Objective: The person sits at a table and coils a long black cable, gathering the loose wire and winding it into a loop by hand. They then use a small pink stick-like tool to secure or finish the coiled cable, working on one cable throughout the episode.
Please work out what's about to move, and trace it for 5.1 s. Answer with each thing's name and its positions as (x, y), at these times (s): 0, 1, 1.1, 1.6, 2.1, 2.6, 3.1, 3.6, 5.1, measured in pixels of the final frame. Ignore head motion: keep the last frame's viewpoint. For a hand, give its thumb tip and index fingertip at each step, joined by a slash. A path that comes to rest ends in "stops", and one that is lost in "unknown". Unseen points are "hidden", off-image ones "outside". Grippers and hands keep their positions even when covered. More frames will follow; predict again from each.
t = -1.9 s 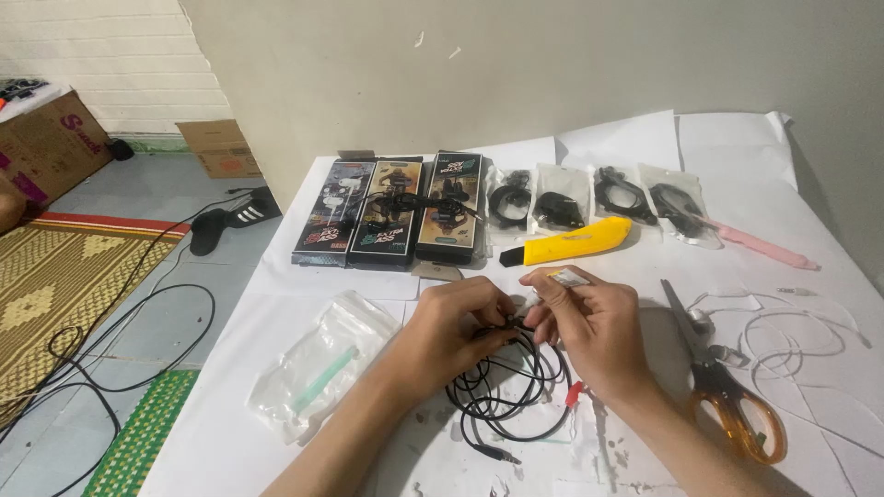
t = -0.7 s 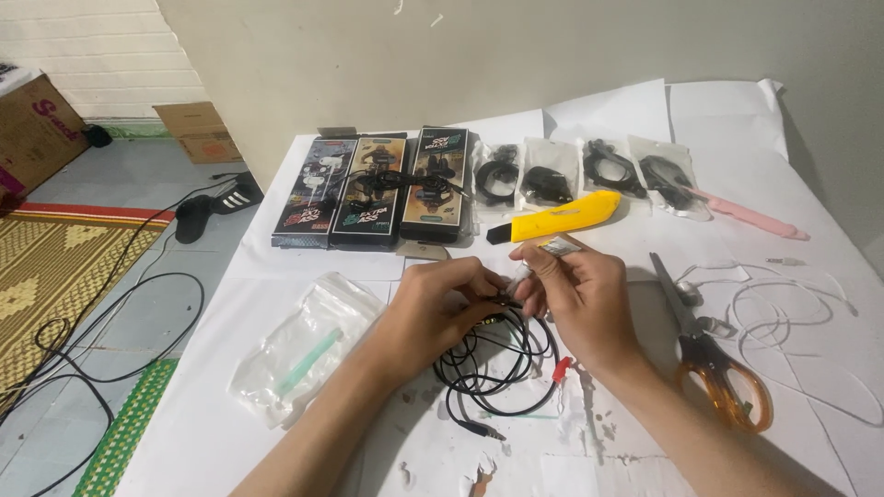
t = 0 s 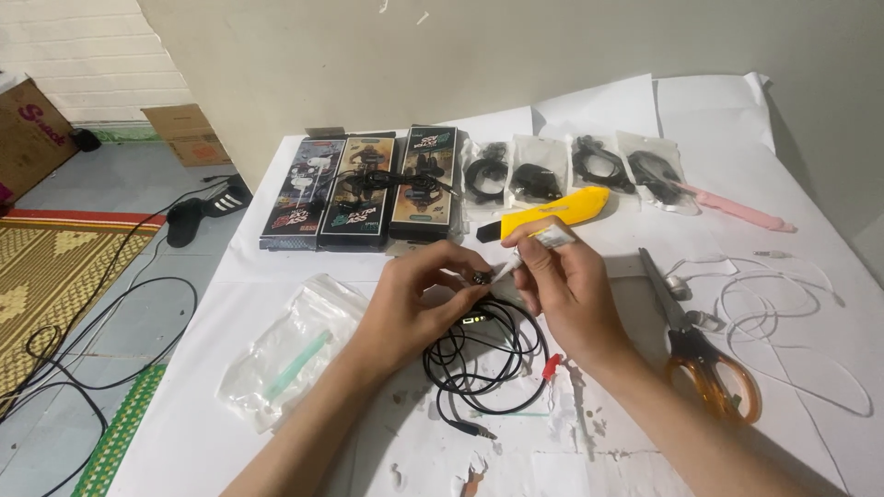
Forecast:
small glue tube: (536, 244) (524, 249) (521, 252) (520, 251) (516, 251) (512, 258) (520, 259) (517, 264) (527, 264)
left hand: (484, 294)/(486, 270) (489, 303)/(494, 286) (486, 303)/(492, 284) (485, 314)/(478, 298) (479, 306)/(477, 300) (477, 326)/(473, 309) (475, 324)/(473, 306) (474, 326)/(477, 304) (481, 325)/(479, 302)
right hand: (530, 241)/(507, 249) (515, 245)/(499, 272) (511, 249)/(499, 279) (512, 250)/(496, 269) (517, 258)/(507, 283) (506, 266)/(488, 245) (506, 273)/(493, 260) (506, 276)/(488, 259) (509, 269)/(494, 272)

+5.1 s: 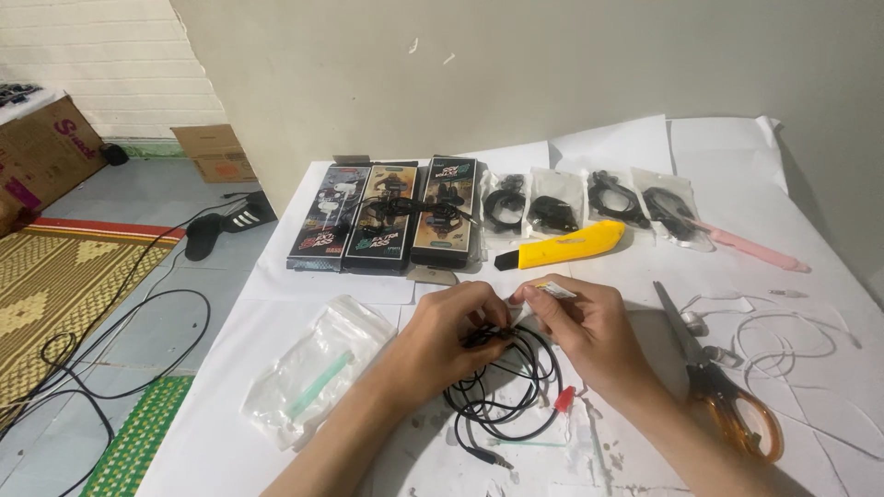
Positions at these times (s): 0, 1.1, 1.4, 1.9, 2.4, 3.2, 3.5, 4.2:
left hand: (500, 352)/(500, 330) (497, 347)/(497, 327) (496, 346)/(496, 326) (499, 344)/(496, 325) (510, 340)/(491, 338) stops
right hand: (528, 298)/(513, 301) (529, 294)/(513, 313) (532, 294)/(513, 312) (529, 298)/(510, 316) (550, 282)/(528, 298) stops

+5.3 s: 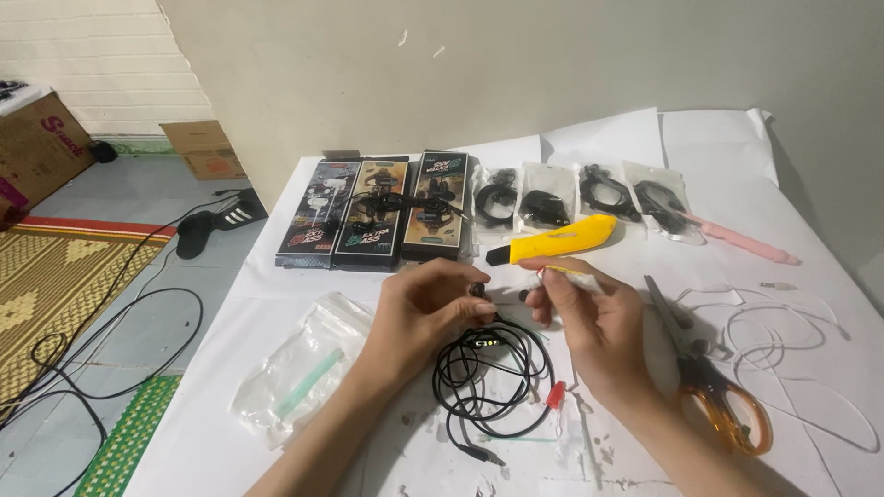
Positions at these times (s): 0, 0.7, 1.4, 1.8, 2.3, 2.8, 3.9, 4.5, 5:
small glue tube: (559, 273) (543, 302) (545, 301) (543, 291) (540, 301) (541, 299) hidden (590, 314) (590, 314)
left hand: (498, 309)/(490, 278) (495, 329)/(470, 319) (501, 325)/(483, 315) (495, 324)/(480, 313) (497, 329)/(472, 324) (494, 330)/(468, 327) (494, 324)/(474, 319) (498, 322)/(477, 318) (501, 320)/(480, 317)
right hand: (546, 277)/(523, 265) (525, 307)/(535, 318) (525, 293)/(537, 323) (531, 288)/(542, 310) (528, 297)/(541, 302) (528, 298)/(540, 294) (595, 270)/(592, 209) (707, 222)/(688, 240) (740, 242)/(735, 215)

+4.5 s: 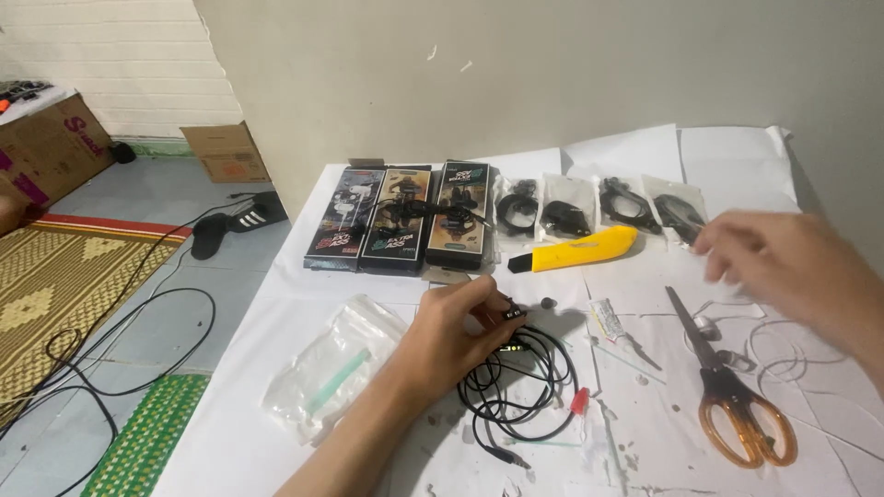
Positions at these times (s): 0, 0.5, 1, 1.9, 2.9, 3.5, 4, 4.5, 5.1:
pink stick-like tool: (757, 252) (753, 249) (708, 274) (596, 335) hidden (656, 322) stops
small gray earbud cap: (547, 302) (547, 302) (547, 302) (547, 302) hidden (510, 312) (517, 311) (520, 321) (525, 316)
left hand: (519, 328)/(500, 323) (523, 326)/(502, 322) (519, 324)/(501, 322) (517, 327)/(497, 322) (519, 335)/(492, 321) (520, 330)/(505, 306) (517, 325)/(508, 304) (522, 331)/(511, 310) (523, 330)/(508, 314)
right hand: (724, 237)/(704, 253) (754, 257)/(750, 230) (676, 275)/(664, 253) (621, 365)/(627, 362) (521, 317)/(508, 307) (521, 324)/(521, 321) (529, 321)/(521, 308) (523, 317)/(522, 321) (535, 328)/(535, 326)

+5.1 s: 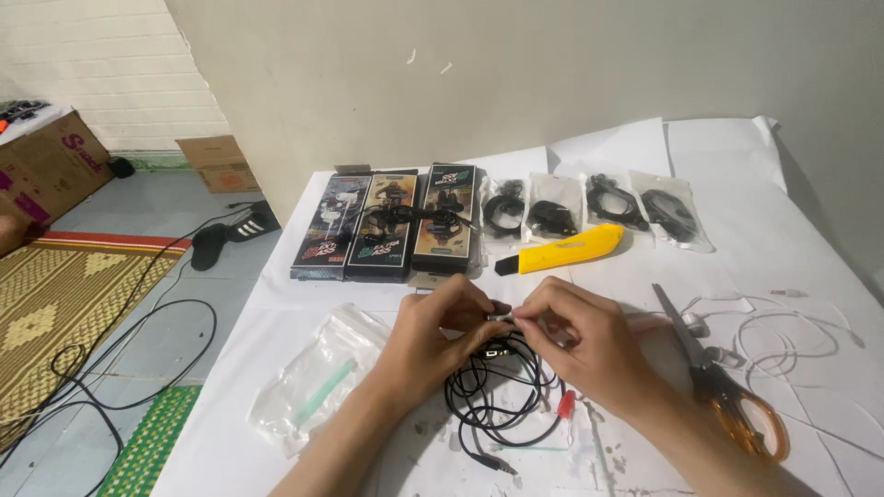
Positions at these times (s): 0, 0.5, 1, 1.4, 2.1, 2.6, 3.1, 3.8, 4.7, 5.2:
right hand: (521, 329)/(520, 328) (521, 326)/(520, 320) (523, 328)/(520, 320) (521, 320)/(508, 313) (525, 318)/(519, 315) (520, 324)/(512, 318) (520, 325)/(509, 325) (512, 337)/(511, 329) (512, 338)/(505, 314) (521, 321)/(510, 316)

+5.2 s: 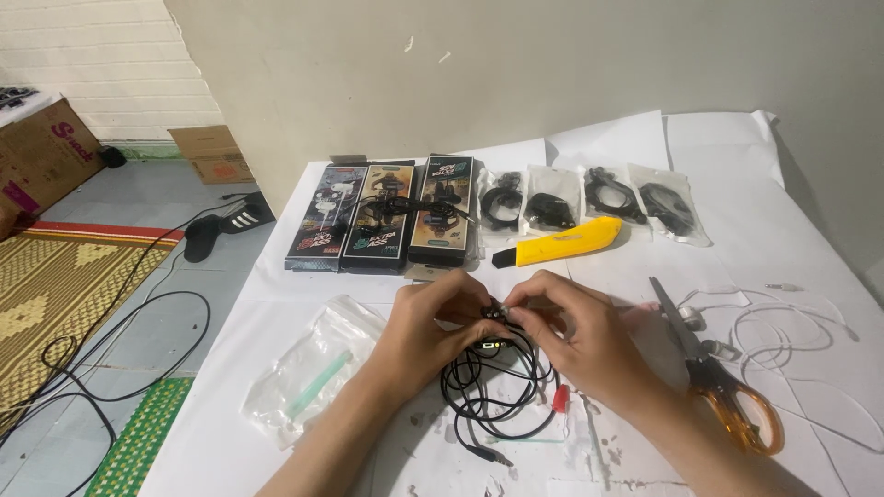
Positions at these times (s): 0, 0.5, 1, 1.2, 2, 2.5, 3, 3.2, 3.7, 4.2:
left hand: (508, 327)/(491, 302) (507, 326)/(500, 301) (502, 318)/(503, 307) (502, 317)/(505, 307) (502, 320)/(508, 318) (500, 321)/(508, 312) (498, 321)/(504, 312) (498, 316)/(500, 307) (503, 327)/(501, 315) (502, 342)/(485, 321)
right hand: (519, 314)/(508, 309) (517, 308)/(507, 313) (520, 306)/(511, 308) (520, 307)/(511, 311) (521, 316)/(508, 314) (528, 302)/(518, 307) (522, 306)/(513, 321) (517, 319)/(505, 301) (514, 313)/(513, 324) (510, 334)/(510, 324)

